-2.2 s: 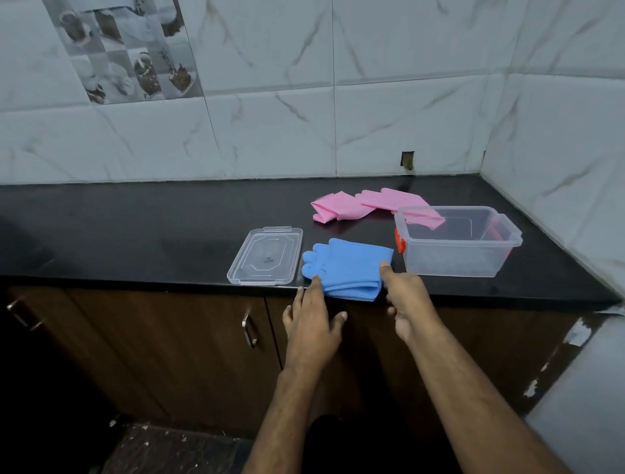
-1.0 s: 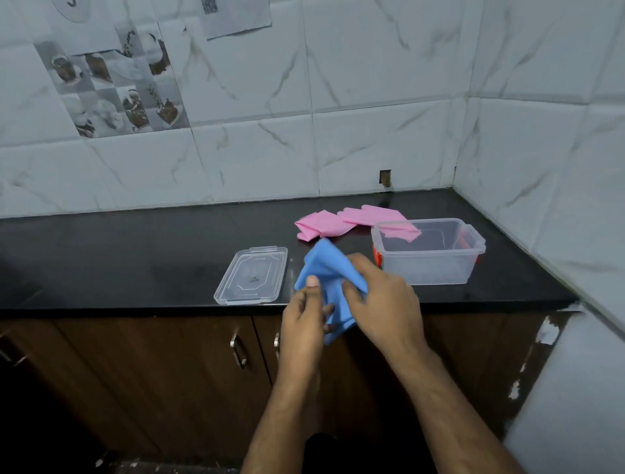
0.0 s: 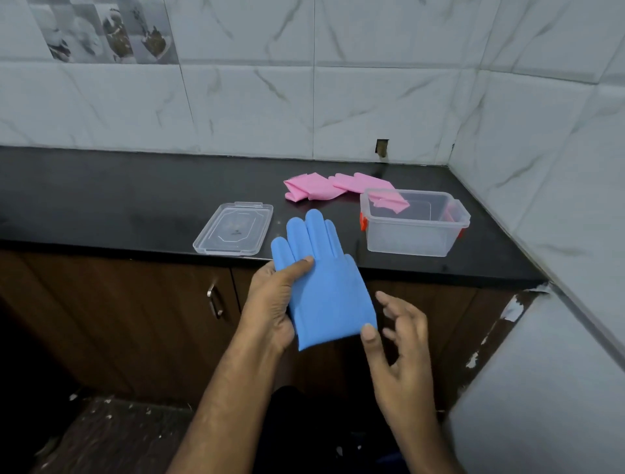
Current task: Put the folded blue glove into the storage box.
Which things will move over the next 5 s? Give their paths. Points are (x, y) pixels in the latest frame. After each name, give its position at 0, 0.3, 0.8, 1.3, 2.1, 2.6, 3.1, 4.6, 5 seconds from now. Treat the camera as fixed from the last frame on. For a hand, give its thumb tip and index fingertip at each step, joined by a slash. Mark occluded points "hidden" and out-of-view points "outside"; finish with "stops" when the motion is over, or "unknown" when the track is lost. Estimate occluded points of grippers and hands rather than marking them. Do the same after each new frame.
folded blue rubber gloves: (324, 286) (342, 282) (392, 222) (391, 163) (415, 202) (420, 179) (427, 187) (418, 211) (415, 212)
left hand: (315, 261)/(311, 256) (331, 260)/(328, 256) (331, 224)/(356, 228) (367, 165)/(415, 187) (402, 187)/(402, 190) (407, 170)/(400, 164) (404, 164)/(405, 169) (400, 182)/(393, 195) (396, 181)/(395, 193)
right hand: (364, 325)/(374, 292) (373, 300)/(350, 290) (413, 206)/(415, 193) (431, 151)/(398, 133) (456, 203)/(415, 192) (467, 185)/(465, 172) (449, 177)/(456, 170) (437, 187)/(445, 185) (440, 186)/(441, 181)

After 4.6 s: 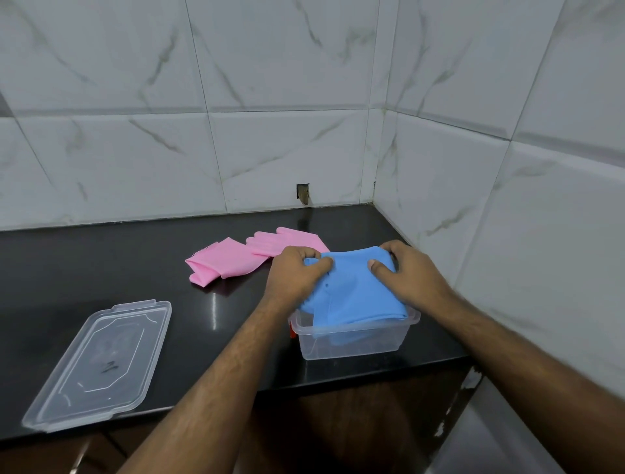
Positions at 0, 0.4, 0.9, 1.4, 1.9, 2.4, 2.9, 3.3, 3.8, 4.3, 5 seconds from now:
folded blue rubber gloves: (353, 291) (351, 293) (349, 301) (347, 301) (349, 305) (347, 311) (350, 315) (348, 315) (349, 314) stops
left hand: (326, 259)/(321, 275) (322, 259)/(323, 274) (322, 264)/(313, 281) (321, 262)/(315, 282) (327, 266)/(316, 282) (328, 268)/(318, 282) (324, 278)/(320, 286) (326, 280)/(319, 287) (328, 279)/(319, 286) (329, 277)/(318, 283) (319, 267)/(314, 273)
right hand: (370, 259)/(377, 252) (373, 257)/(372, 248) (380, 270)/(382, 278) (374, 265)/(375, 247) (382, 309)/(363, 274) (371, 312)/(351, 278) (366, 298)/(362, 296) (362, 312)/(359, 300) (359, 294)/(369, 285) (350, 284)/(386, 268) (355, 268)/(365, 282)

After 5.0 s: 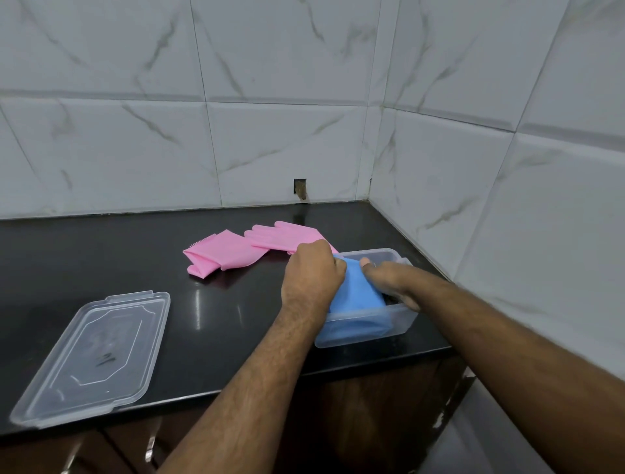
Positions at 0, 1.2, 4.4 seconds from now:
left hand: (328, 256)/(323, 261) (356, 261)/(361, 258) (341, 300)/(337, 288)
right hand: (362, 257)/(369, 273) (371, 264)/(378, 262) (371, 268)/(374, 265)

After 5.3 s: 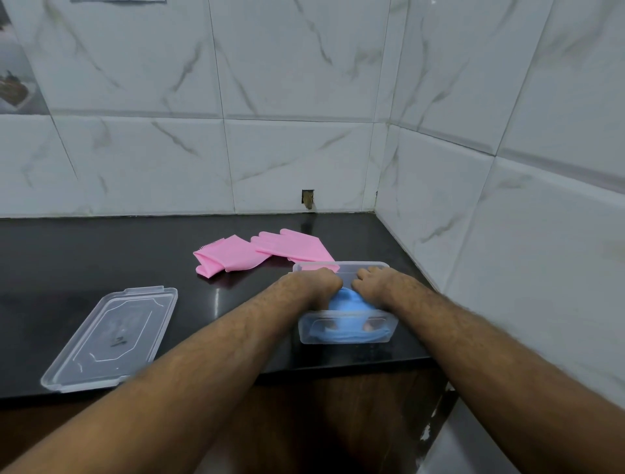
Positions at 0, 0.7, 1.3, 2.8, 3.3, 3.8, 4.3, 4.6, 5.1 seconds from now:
folded blue rubber gloves: (347, 313) (346, 313) (344, 313) (350, 314) (349, 312) (350, 316) (351, 316) (347, 313) (364, 303)
left hand: (329, 317)/(332, 295) (328, 299)/(300, 307) (319, 299)/(325, 278) (343, 309)/(336, 282) (337, 316)/(334, 286) (327, 304)/(332, 284) (336, 329)/(334, 291) (337, 305)/(335, 290) (326, 326)/(307, 327)
right hand: (370, 303)/(359, 286) (349, 291)/(349, 283) (349, 278)/(358, 286) (365, 307)/(359, 277) (375, 321)/(366, 289) (377, 312)/(364, 285) (386, 302)/(364, 276) (370, 304)/(360, 288) (366, 327)/(365, 326)

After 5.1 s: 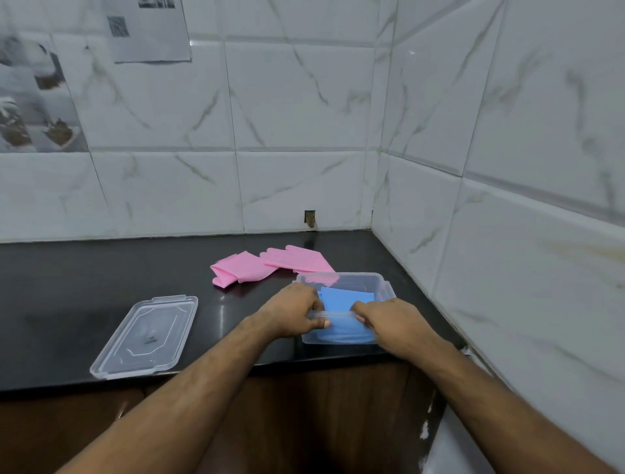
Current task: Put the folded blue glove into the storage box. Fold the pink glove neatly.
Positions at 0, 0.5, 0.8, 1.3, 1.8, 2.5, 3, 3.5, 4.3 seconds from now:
clear plastic storage box with red handles: (347, 308) (372, 294) stops
pink rubber glove: (302, 261) (302, 261) (302, 261) (302, 261) (302, 261) (266, 254) (254, 286) (260, 334) (274, 347)
left hand: (327, 321)/(311, 324) (312, 318)/(303, 294) (264, 325)/(250, 310) (265, 309)/(252, 293) (267, 281)/(258, 282) (270, 264)/(252, 259) (261, 282)/(249, 274) (249, 318)/(238, 330) (246, 337)/(241, 316)
right hand: (361, 320)/(360, 319) (333, 311)/(331, 283) (290, 336)/(285, 320) (276, 298)/(289, 287) (277, 277)/(290, 275) (270, 275)/(264, 249) (261, 317)/(256, 278) (254, 336)/(270, 302) (280, 327)/(293, 313)

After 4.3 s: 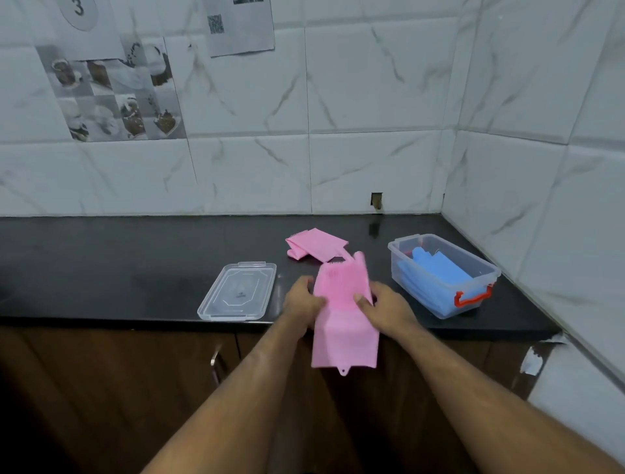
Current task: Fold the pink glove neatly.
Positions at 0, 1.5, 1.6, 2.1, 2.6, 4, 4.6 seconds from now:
pink rubber glove: (317, 245) (317, 245) (317, 245) (317, 245) (323, 226) (312, 267) (353, 336)
left hand: (322, 300)/(317, 282) (311, 253)/(318, 255) (299, 250)/(307, 251) (294, 239)/(309, 243) (320, 254)/(324, 251) (324, 220)/(284, 200) (334, 273)/(341, 277)
right hand: (355, 293)/(366, 283) (335, 267)/(339, 264) (331, 264)/(326, 258) (313, 267)/(319, 254) (320, 242)/(322, 208) (279, 204)/(284, 202) (351, 256)/(348, 252)

